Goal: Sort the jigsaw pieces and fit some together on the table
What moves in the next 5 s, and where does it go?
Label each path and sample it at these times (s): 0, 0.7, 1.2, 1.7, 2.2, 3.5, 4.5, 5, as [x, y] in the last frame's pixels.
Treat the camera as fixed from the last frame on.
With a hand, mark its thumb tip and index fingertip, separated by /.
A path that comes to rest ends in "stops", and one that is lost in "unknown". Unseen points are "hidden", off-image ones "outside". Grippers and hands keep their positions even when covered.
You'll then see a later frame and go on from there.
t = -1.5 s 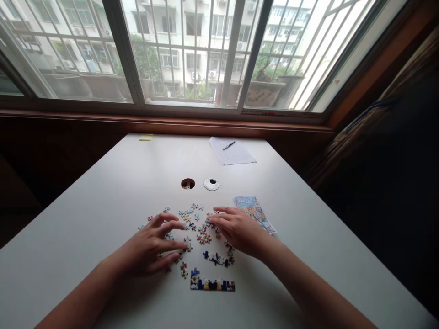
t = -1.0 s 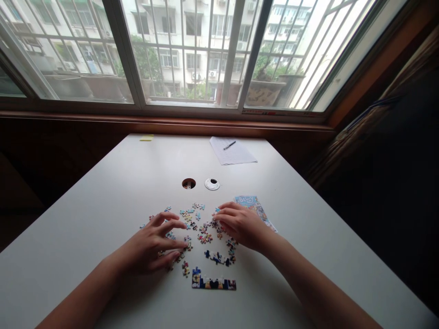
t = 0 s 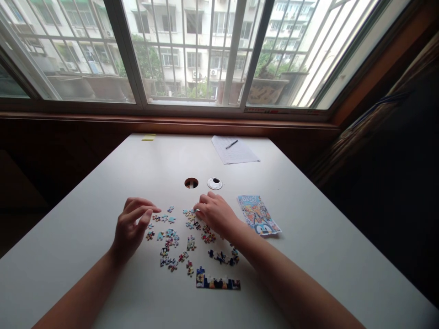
blue and white jigsaw piece: hidden hidden [197, 212] [195, 216] [197, 217] [205, 213] stops
left hand: [151, 210]/[161, 213] [154, 212]/[163, 216] [157, 213]/[165, 217] [158, 213]/[165, 219] [162, 217]/[168, 223] [160, 213]/[166, 220] stops
right hand: [197, 211]/[198, 214] [198, 214]/[197, 212] [202, 212]/[199, 214] [199, 217]/[194, 215] [198, 221]/[198, 209] [210, 215]/[207, 212] [267, 194]/[273, 196] [265, 201]/[278, 203]

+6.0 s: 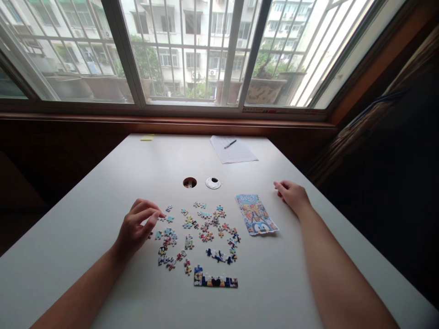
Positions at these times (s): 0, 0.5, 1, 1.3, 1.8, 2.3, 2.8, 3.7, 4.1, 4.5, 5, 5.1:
light blue jigsaw piece: hidden hidden hidden hidden hidden hidden hidden [161, 235] [161, 233] [161, 231] [163, 226] [162, 223]
left hand: [158, 213]/[164, 219] [147, 204]/[154, 211] [151, 208]/[157, 208] [166, 218]/[170, 217] [169, 221]/[172, 218] [168, 218]/[170, 218] [161, 207]/[162, 209] [158, 235]/[159, 234] [160, 233]/[160, 232] [159, 232]/[157, 234] [158, 225]/[163, 225] [158, 223]/[161, 225]

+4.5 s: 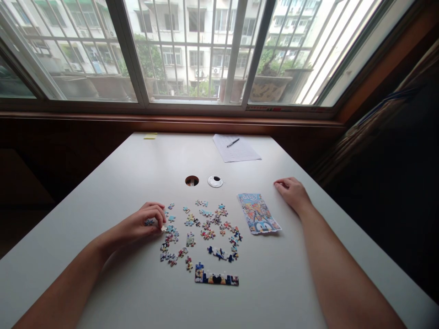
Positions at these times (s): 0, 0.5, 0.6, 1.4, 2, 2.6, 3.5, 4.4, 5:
light blue jigsaw piece: [163, 228] [166, 223] [164, 220] [160, 202] [167, 196] stops
left hand: [161, 229]/[159, 231] [160, 222]/[165, 222] [160, 220]/[163, 222] [160, 205]/[159, 202] [171, 194]/[170, 195] [168, 204]/[169, 205] [174, 217]/[174, 217] [174, 214]/[174, 215] [169, 229]/[172, 227]

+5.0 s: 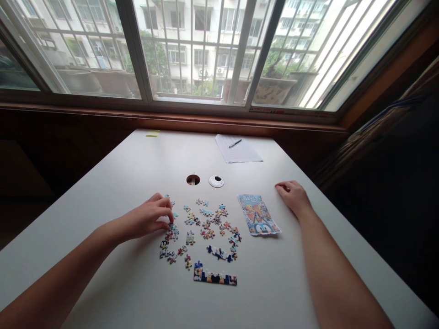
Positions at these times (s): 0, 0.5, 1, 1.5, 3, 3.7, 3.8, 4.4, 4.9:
pale blue patterned jigsaw piece: [175, 216] [175, 216] [175, 216] [175, 216] [175, 215] [161, 201] stops
left hand: [169, 227]/[173, 225] [164, 222]/[163, 224] [158, 221]/[159, 226] [164, 223]/[164, 221] [174, 214]/[175, 216] [162, 200]/[162, 197] [161, 200]/[161, 197] [155, 203]/[156, 201] [162, 221]/[166, 222]

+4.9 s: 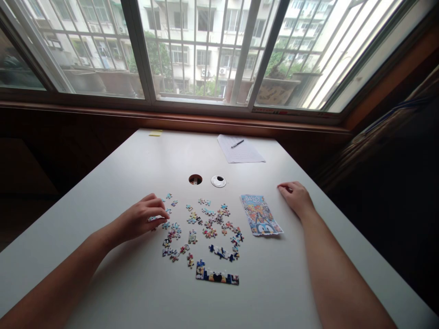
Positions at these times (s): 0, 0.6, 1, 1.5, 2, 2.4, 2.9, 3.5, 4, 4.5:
small bluish jigsaw piece: hidden hidden [213, 214] [212, 214] [215, 207] stops
left hand: [165, 219]/[169, 220] [164, 212]/[173, 208] [159, 209]/[168, 200] stops
right hand: [281, 187]/[279, 187] [281, 188]/[279, 187] [260, 176]/[257, 176] [213, 215]/[214, 214] [216, 207]/[216, 209] [232, 192]/[230, 195] [227, 209]/[225, 205] [236, 203]/[236, 206] [250, 239]/[241, 232] [250, 240]/[239, 232]

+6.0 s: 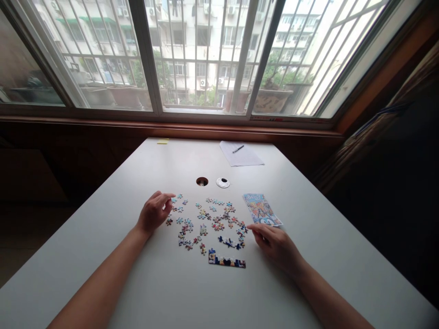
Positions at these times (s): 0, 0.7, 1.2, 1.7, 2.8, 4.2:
left hand: [170, 201]/[176, 197] [164, 198]/[170, 196] [163, 198]/[169, 197] [158, 196]/[163, 196] stops
right hand: [256, 233]/[248, 229] [260, 230]/[253, 226] [263, 230]/[255, 226] [272, 227]/[266, 223] [272, 226]/[265, 223] [277, 221]/[271, 219]

